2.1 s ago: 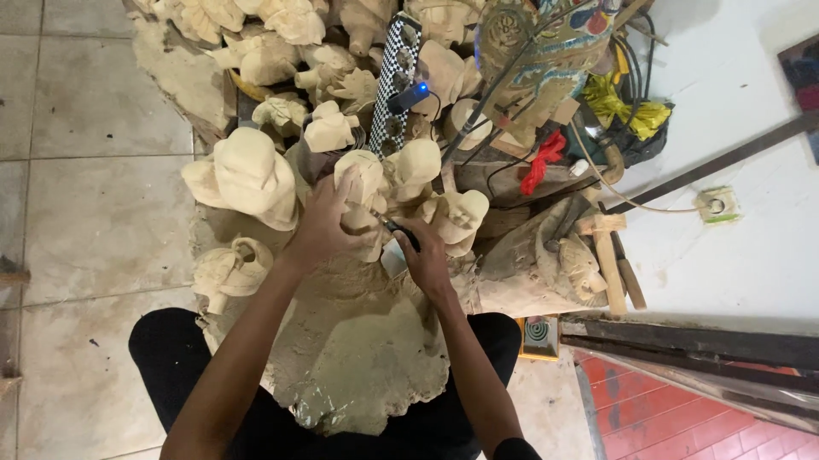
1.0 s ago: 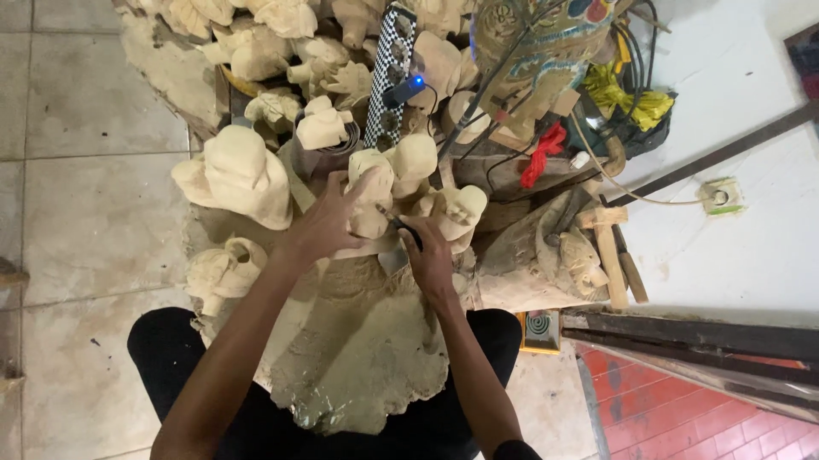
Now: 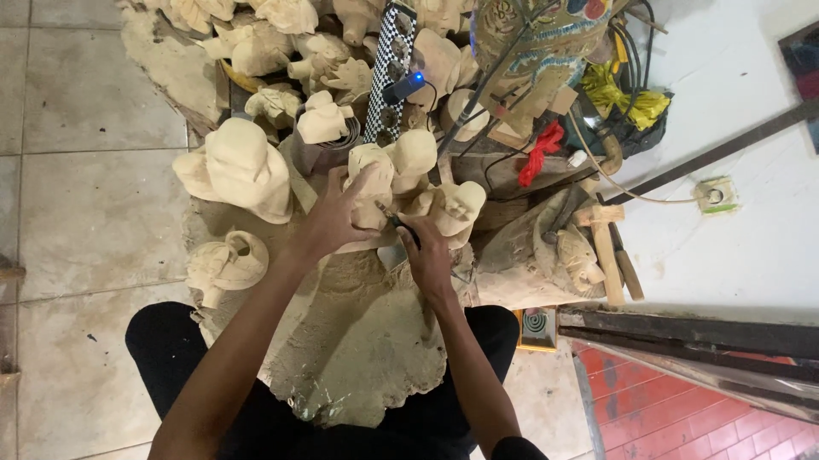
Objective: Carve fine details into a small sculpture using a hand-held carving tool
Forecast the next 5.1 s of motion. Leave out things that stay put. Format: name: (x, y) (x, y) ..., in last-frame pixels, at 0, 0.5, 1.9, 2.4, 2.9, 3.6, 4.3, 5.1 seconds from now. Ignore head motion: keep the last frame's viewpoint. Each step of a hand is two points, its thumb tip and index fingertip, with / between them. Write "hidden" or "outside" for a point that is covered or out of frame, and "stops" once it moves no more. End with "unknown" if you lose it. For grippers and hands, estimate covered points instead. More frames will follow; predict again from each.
left hand: (379, 239)/(375, 164) (383, 239)/(377, 164) (381, 236)/(373, 158) (379, 234)/(369, 160) (375, 233)/(368, 156) (374, 234)/(366, 159) (376, 231)/(344, 152) (369, 224)/(339, 168)
right hand: (397, 224)/(398, 217) (392, 234)/(394, 229) (399, 213)/(400, 205) (399, 209)/(399, 199) (403, 209)/(401, 196) (390, 214)/(388, 202) (402, 212)/(402, 202) (388, 228)/(386, 218)

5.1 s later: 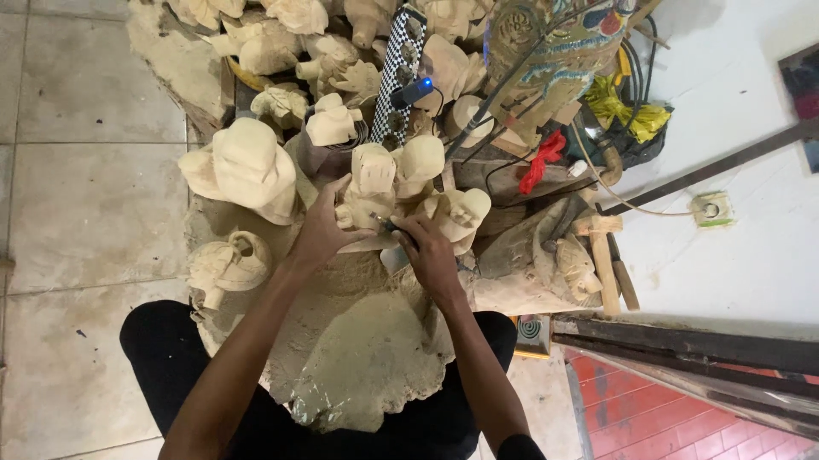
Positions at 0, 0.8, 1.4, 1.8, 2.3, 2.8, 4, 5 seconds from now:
black-handled carving tool: (395, 229) (397, 215) (391, 217) (390, 218) (388, 226) (380, 234) (388, 223) (384, 221)
left hand: (377, 229)/(348, 171) (371, 231)/(350, 174) (353, 201)/(355, 171) stops
right hand: (394, 233)/(393, 223) (391, 219)/(391, 203) (390, 218)/(389, 206) (387, 223)/(386, 211) (386, 227)/(384, 216) (379, 236)/(377, 225) (385, 226)/(386, 217) (381, 225)/(383, 217)

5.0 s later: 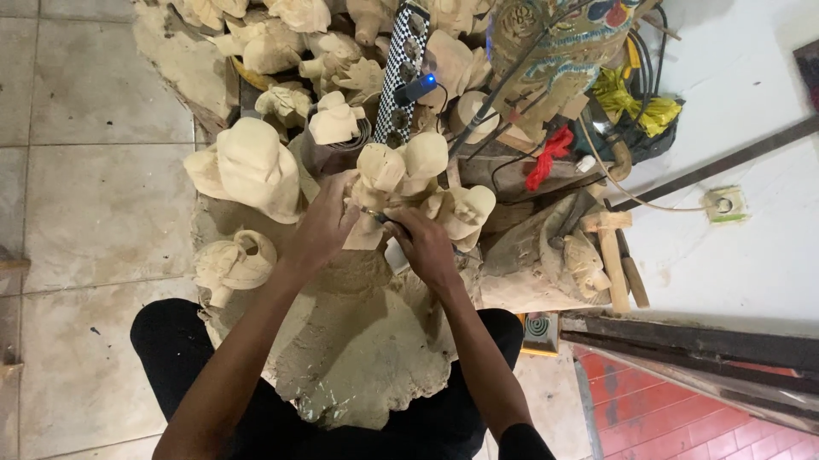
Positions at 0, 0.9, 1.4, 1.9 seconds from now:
left hand: (353, 201)/(357, 167) (374, 228)/(356, 173) (378, 230)/(356, 174) (387, 228)/(353, 176)

